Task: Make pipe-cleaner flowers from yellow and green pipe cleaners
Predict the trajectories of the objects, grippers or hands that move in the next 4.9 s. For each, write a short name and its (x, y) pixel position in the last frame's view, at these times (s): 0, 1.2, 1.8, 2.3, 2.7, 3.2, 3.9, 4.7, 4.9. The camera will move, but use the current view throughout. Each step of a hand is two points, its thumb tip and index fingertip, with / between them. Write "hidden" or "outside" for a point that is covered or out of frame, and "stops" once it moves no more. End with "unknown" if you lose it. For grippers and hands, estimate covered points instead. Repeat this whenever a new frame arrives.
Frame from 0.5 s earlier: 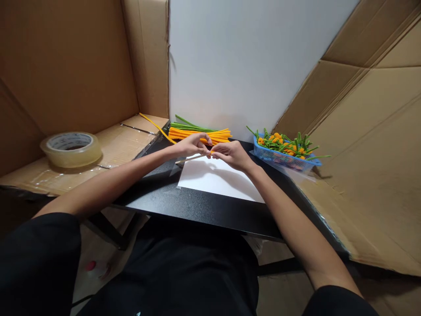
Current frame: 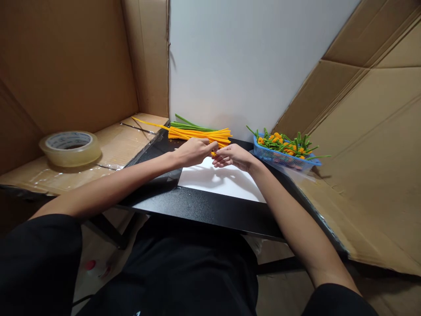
yellow pipe cleaner: (170, 130) (165, 141) (167, 151) (162, 143) (162, 136) (145, 146) (155, 156) (150, 146) (149, 147)
thin wooden stick: hidden (192, 147) (202, 133) (212, 147) (204, 148) (193, 149) (204, 132) (192, 154) (191, 153)
left hand: (210, 151)/(213, 150) (212, 143)/(214, 142) (213, 142)/(215, 146) (208, 147)/(208, 149) (209, 149)/(208, 150) (211, 145)/(205, 152) (211, 144)/(210, 151) (210, 148)/(205, 151) (210, 147)/(204, 151)
right hand: (212, 152)/(214, 159) (213, 148)/(213, 148) (218, 143)/(217, 143) (214, 148)/(215, 152) (215, 153)/(214, 156) (217, 146)/(213, 152) (219, 145)/(217, 149) (211, 154)/(207, 158) (210, 155)/(206, 157)

